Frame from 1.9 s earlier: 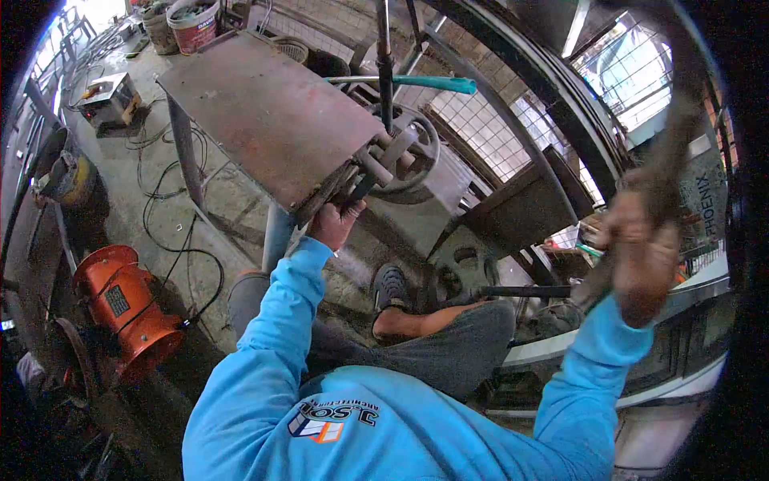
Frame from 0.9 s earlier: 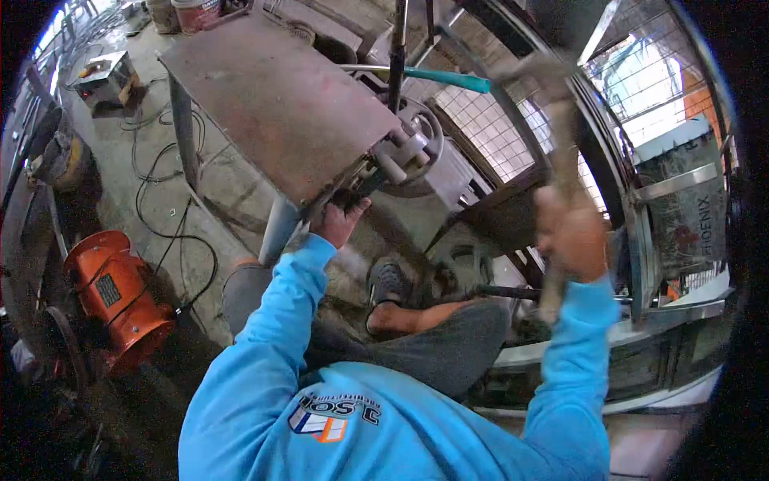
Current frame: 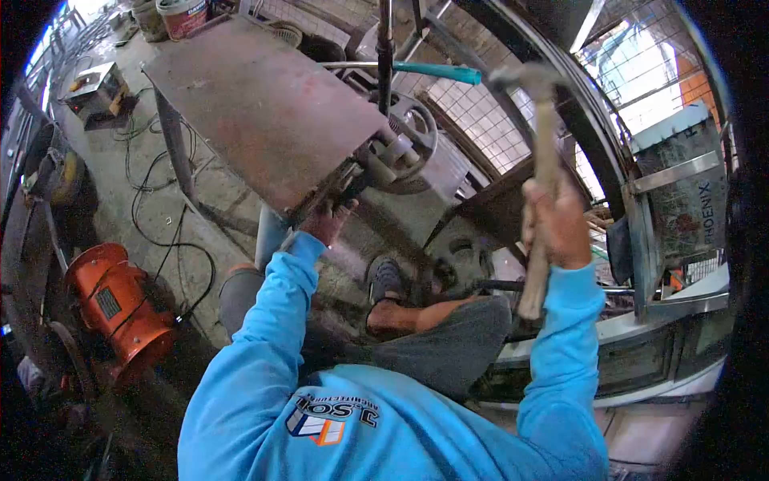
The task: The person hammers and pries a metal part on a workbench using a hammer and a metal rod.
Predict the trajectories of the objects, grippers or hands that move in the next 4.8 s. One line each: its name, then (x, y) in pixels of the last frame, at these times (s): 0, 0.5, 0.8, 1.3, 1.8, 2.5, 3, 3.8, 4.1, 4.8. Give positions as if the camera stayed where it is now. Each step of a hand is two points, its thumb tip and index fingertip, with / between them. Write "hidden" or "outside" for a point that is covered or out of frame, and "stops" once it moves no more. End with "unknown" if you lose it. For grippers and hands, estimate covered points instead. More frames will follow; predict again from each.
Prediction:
claw hammer with wooden handle: (546, 162) (662, 183) (703, 223) (629, 163) (515, 206) (727, 261) (692, 199) (520, 215) (459, 240) (500, 236)
flat metal bar with hooked end: (348, 192) (352, 193) (352, 196) (354, 195) (348, 195) (355, 197) (356, 197) (355, 195) (374, 201) (355, 205)
left hand: (350, 204)/(341, 182) (362, 207)/(344, 190) (362, 205)/(344, 202) (361, 208)/(346, 186) (356, 214)/(349, 194) (371, 206)/(352, 201) (367, 204)/(351, 200) (363, 207)/(352, 197) (379, 205)/(379, 220) (371, 207)/(353, 202)
right hand: (526, 183)/(528, 185) (625, 226)/(621, 208) (721, 212)/(710, 191) (572, 165)/(563, 175) (501, 226)/(504, 223) (727, 232)/(715, 215) (686, 180)/(679, 169) (502, 230)/(499, 232) (451, 245)/(445, 249) (488, 266)/(485, 257)

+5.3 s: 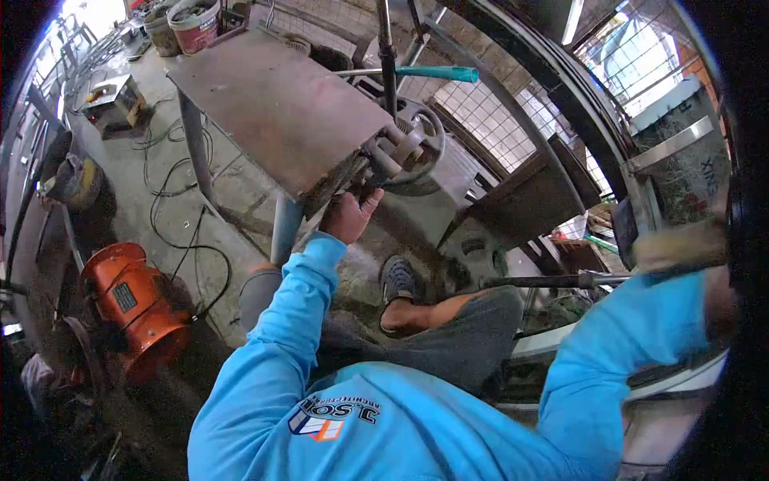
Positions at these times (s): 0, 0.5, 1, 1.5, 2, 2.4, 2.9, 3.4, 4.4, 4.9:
claw hammer with wooden handle: (703, 244) (690, 204) (507, 172) (558, 146) (534, 197) (525, 242) (464, 187) (439, 140) outside outside
flat metal bar with hooked end: (365, 192) (365, 192) (367, 191) (366, 190) (373, 188) (385, 193) (271, 115) (268, 157) (303, 159) (322, 184)
left hand: (382, 195)/(363, 192) (380, 196)/(364, 183) (382, 192)/(365, 190) (380, 192)/(367, 186) (390, 196)/(384, 191) (386, 223)/(386, 226) (266, 130)/(260, 111) (250, 182)/(251, 198) (315, 175)/(335, 231) (344, 203)/(347, 237)
right hand: (709, 197)/(699, 154) (704, 153)/(685, 144) (503, 181)/(510, 186) (566, 150)/(558, 166) (512, 228)/(516, 232) (512, 254)/(505, 260) (462, 215)/(449, 222) (445, 158)/(443, 177) outside outside

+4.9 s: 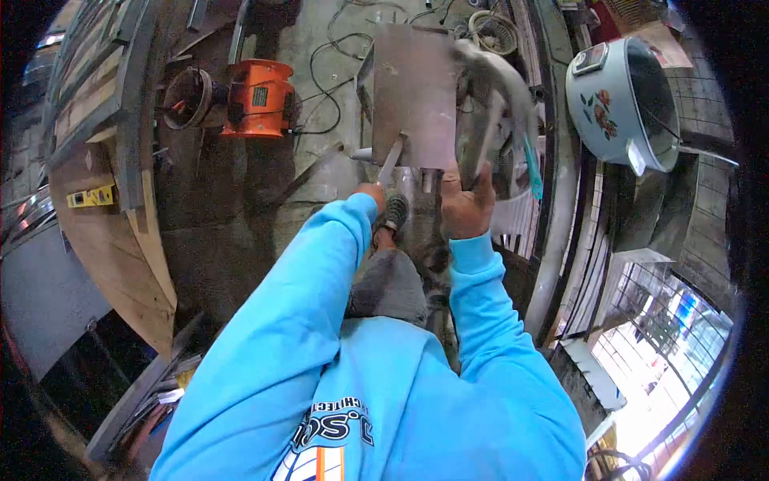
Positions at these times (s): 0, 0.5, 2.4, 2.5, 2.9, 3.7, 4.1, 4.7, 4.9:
claw hammer with wooden handle: (489, 138) (440, 158) (463, 157) (422, 156) (441, 182) (427, 146) (425, 158) (436, 165) (470, 109)
flat metal bar with hooked end: (387, 170) (380, 163) (357, 146) (358, 145) (362, 144) (378, 163) (383, 161) (379, 151) (382, 153)
left hand: (383, 186)/(375, 195) (378, 174)/(367, 178) (349, 157)/(344, 162) (347, 157)/(342, 162) (352, 160)/(349, 169) (370, 177)/(372, 201) (375, 182)/(373, 195) (368, 167)/(369, 186) (374, 174)/(368, 181)
right hand: (451, 170)/(462, 153) (439, 192)/(457, 182) (445, 177)/(445, 168) (429, 181)/(438, 177) (431, 206)/(442, 207) (411, 171)/(426, 166) (416, 185)/(432, 176) (424, 190)/(436, 192) (427, 159)/(434, 153)

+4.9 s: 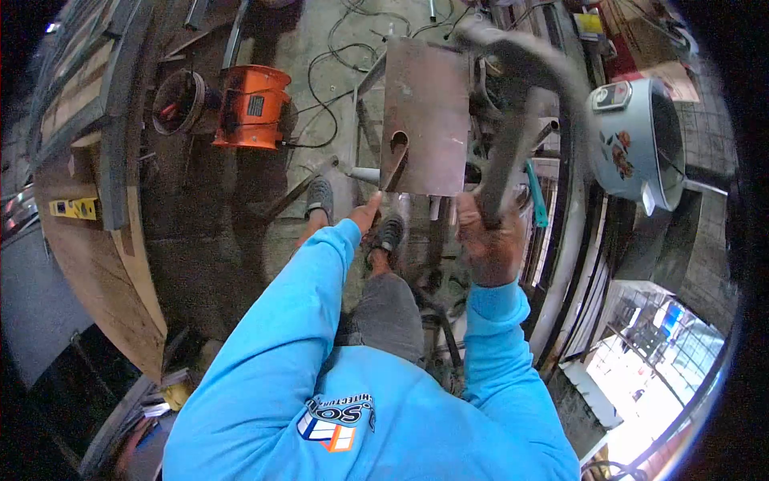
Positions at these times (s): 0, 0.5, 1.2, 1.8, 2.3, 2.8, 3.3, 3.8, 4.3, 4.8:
claw hammer with wooden handle: (508, 150) (469, 177) (454, 216) (481, 281) (464, 275) (444, 316) (452, 288) (455, 287) (462, 292) (434, 286)
flat metal bar with hooked end: (389, 178) (394, 182) (376, 176) (405, 228) (415, 203) (426, 190) stops
left hand: (382, 201)/(372, 206) (381, 202)/(381, 204) (364, 194)/(358, 204) (395, 237)/(388, 229) (418, 214)/(411, 209) (419, 194)/(422, 182) (416, 203)/(414, 194) stops
right hand: (461, 203)/(464, 194) (427, 194)/(437, 192) (440, 229)/(452, 233) (474, 281)/(468, 279) (455, 278)/(459, 267) (443, 320)/(449, 313) (451, 283)/(454, 282) (455, 282)/(459, 282) (461, 287)/(462, 287) (430, 278)/(431, 280)

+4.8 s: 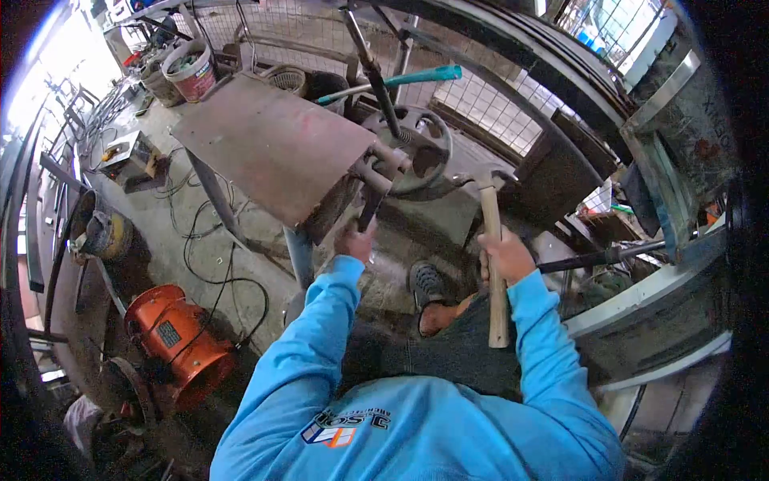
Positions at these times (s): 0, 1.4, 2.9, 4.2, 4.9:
claw hammer with wooden handle: (493, 234) (673, 121) (454, 235) (533, 154) (267, 167)
flat metal bar with hooked end: (368, 214) (368, 211) (255, 203) (210, 122) (213, 118)
left hand: (376, 225)/(363, 225) (370, 223)/(359, 230) (263, 261)/(261, 234) (161, 44)/(156, 34) (172, 46)/(165, 33)

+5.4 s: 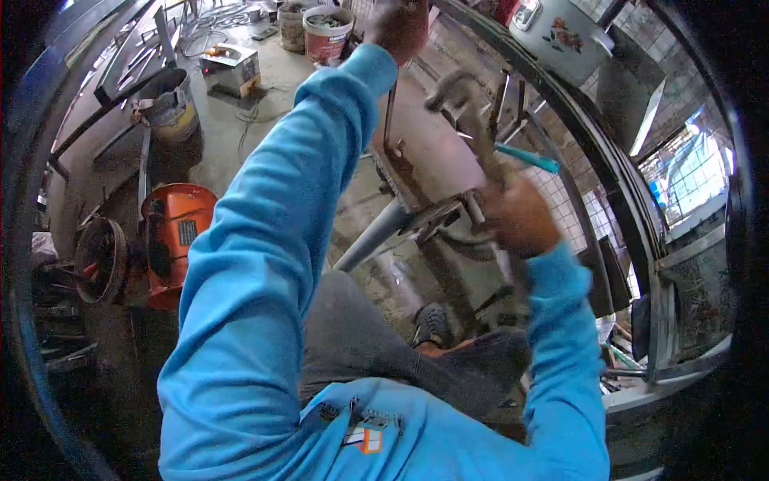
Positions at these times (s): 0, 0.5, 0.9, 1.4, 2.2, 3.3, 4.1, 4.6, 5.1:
claw hammer with wooden handle: (485, 156) (530, 146) (486, 225) (555, 210) (469, 250) (503, 275) (519, 300) (513, 296) (536, 287)
flat metal bar with hooked end: (390, 102) (390, 108) (367, 96) (339, 130) (335, 138) (463, 295) (446, 244) (436, 244) (355, 215)
left hand: (415, 10)/outside (415, 13)/outside (365, 26)/(355, 18) (298, 105)/(288, 111) (265, 114)/(278, 113) (441, 306)/(439, 291) (444, 255)/(432, 251) (442, 253)/(430, 252) (359, 226)/(354, 222)
right hand: (490, 180)/(498, 180) (508, 161)/(510, 176) (474, 244)/(481, 240) (551, 233)/(544, 222) (454, 266)/(468, 262) (503, 276)/(490, 270) (513, 298)/(508, 302) (510, 294)/(504, 301) (536, 281)/(527, 289)

